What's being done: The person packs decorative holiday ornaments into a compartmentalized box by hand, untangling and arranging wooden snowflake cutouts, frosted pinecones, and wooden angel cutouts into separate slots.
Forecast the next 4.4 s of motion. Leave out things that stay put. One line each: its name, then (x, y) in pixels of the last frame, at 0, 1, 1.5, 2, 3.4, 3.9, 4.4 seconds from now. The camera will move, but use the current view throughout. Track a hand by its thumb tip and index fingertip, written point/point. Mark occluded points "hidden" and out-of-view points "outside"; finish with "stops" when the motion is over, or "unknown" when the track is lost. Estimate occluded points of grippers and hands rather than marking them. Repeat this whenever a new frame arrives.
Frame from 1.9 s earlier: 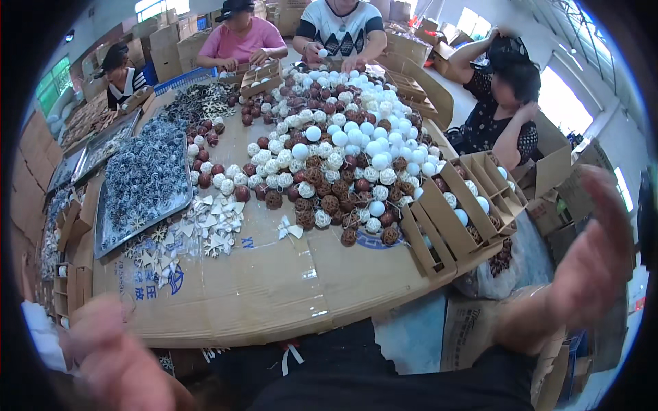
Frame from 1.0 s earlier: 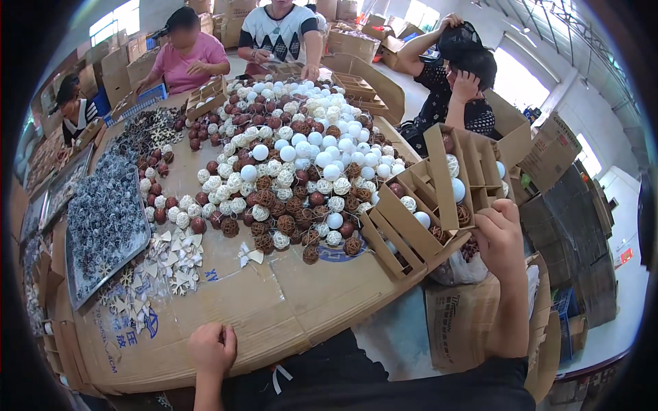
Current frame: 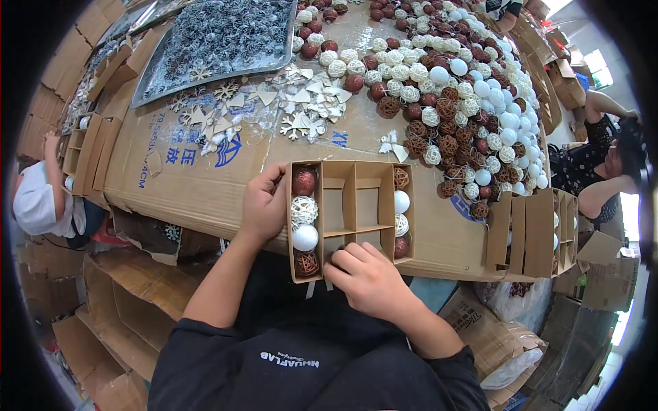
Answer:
right hand: (342, 282)/(330, 270) (336, 270)/(331, 260) (333, 266)/(331, 259) (332, 269)/(330, 260) (331, 266)/(330, 258) (333, 266)/(331, 260) (325, 265)/(328, 260)

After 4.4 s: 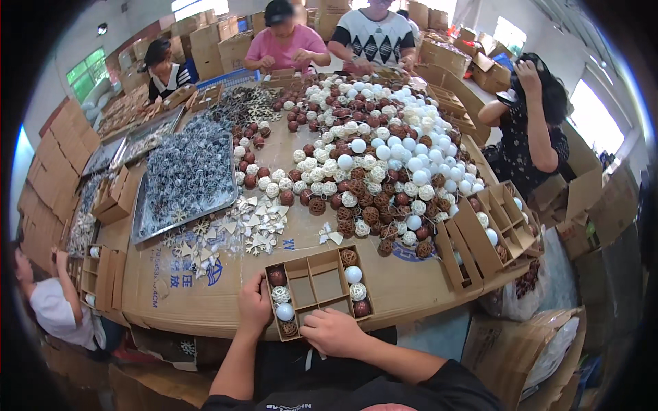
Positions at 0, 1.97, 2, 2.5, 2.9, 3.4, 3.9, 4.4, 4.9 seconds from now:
cardboard divider box with ball ornaments: (319, 292) (308, 310) (306, 308) (304, 288) stops
wooden snowflake cutout with string: hidden hidden hidden hidden hidden (173, 235) (173, 235) (185, 232) (165, 207)
left hand: (266, 279)/(271, 272) (285, 337)/(290, 317) (289, 343)/(295, 319) (316, 326)/(312, 321) (325, 334)/(322, 322) (200, 304)/(189, 282) (181, 269)/(175, 258) (187, 225)/(182, 229) (143, 214)/(149, 195)
right hand: (310, 338)/(311, 334) (358, 327)/(357, 321) (358, 320)/(356, 315) (343, 298)/(335, 289) (361, 283)/(360, 276) (386, 286)/(385, 283) stops

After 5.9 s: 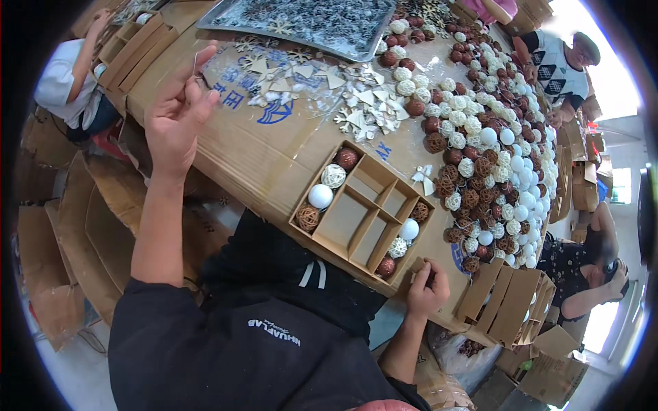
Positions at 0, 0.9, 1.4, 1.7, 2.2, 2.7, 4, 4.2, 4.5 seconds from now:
wooden snowflake cutout with string: (199, 86) (110, 200) (86, 230) (92, 257) (121, 225) (280, 252) (299, 266) (294, 267) (291, 287)
left hand: (213, 96)/(207, 50) (136, 213)/(138, 188) (121, 238)/(118, 211) (126, 271)/(110, 214) (146, 214)/(187, 117) (316, 253)/(341, 172) (300, 255)/(350, 233) (296, 274)/(348, 236) (278, 292)/(346, 266)
right hand: (429, 264)/(428, 261) (309, 63)/(313, 59) (303, 53)/(308, 50) (307, 55)/(313, 56) (334, 18)/(327, 39) (327, 218)/(311, 223) (372, 244)/(361, 243) (373, 240)/(367, 242) (365, 246)/(362, 238)

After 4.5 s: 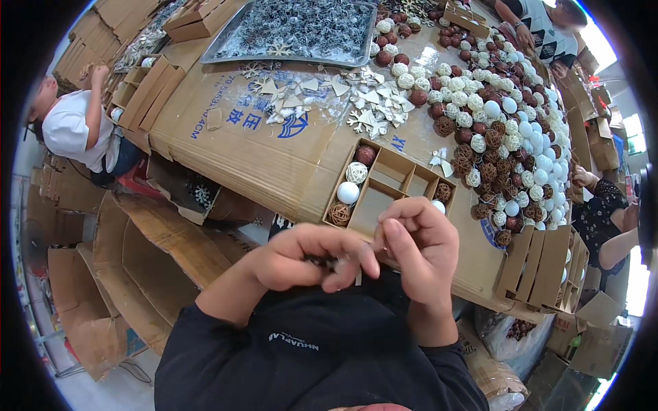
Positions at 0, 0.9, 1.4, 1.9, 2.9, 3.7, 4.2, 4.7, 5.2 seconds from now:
wooden snowflake cutout with string: (327, 263) (244, 102) (230, 72) (244, 49) (366, 207) (361, 220) (361, 248) hidden hidden
left hand: (319, 280)/(377, 244) (244, 74)/(241, 70) (216, 66)/(218, 63) (237, 37)/(246, 27) (402, 241)/(393, 137) (379, 231)/(400, 171) (369, 236)/(388, 218) (231, 81)/(240, 77) (259, 86)/(253, 80)
right hand: (392, 223)/(387, 217) (438, 241)/(439, 238) (437, 240)/(438, 237) (444, 238)/(443, 236) (407, 199)/(404, 195) (409, 180)/(410, 153) (396, 203)/(404, 177) (466, 245)/(467, 242) (454, 243)/(457, 242)

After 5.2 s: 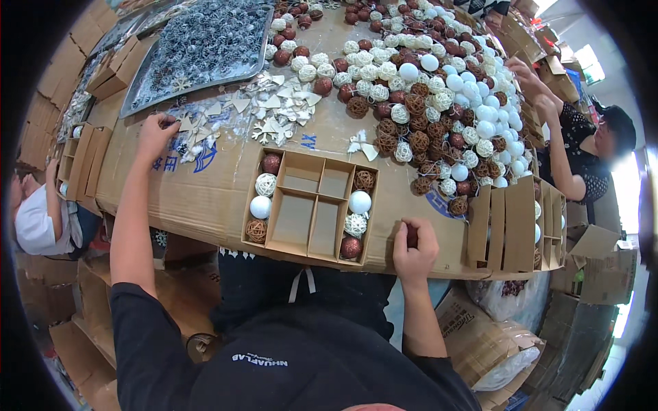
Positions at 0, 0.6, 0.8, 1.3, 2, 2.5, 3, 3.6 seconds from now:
wooden snowflake cutout with string: hidden hidden hidden (176, 142) (261, 262) (273, 250) (279, 262) (275, 278)
wooden snowflake cutout with string: (181, 125) (188, 115) (172, 126) (231, 131) (337, 236) (359, 257) (337, 247) (345, 265)
left hand: (176, 124)/(171, 119) (181, 131)/(179, 106) (174, 133)/(166, 117) (189, 143)/(188, 131) (273, 228)/(282, 208) (266, 206)/(297, 180) (291, 243)/(313, 199) (294, 256)/(317, 240)
right hand: (403, 226)/(405, 224) (403, 222)/(406, 221) (399, 225)/(401, 222) (395, 226)/(400, 220) (356, 235)/(362, 242) (359, 238)/(350, 221) (323, 230)/(324, 215) (330, 249)/(335, 240)

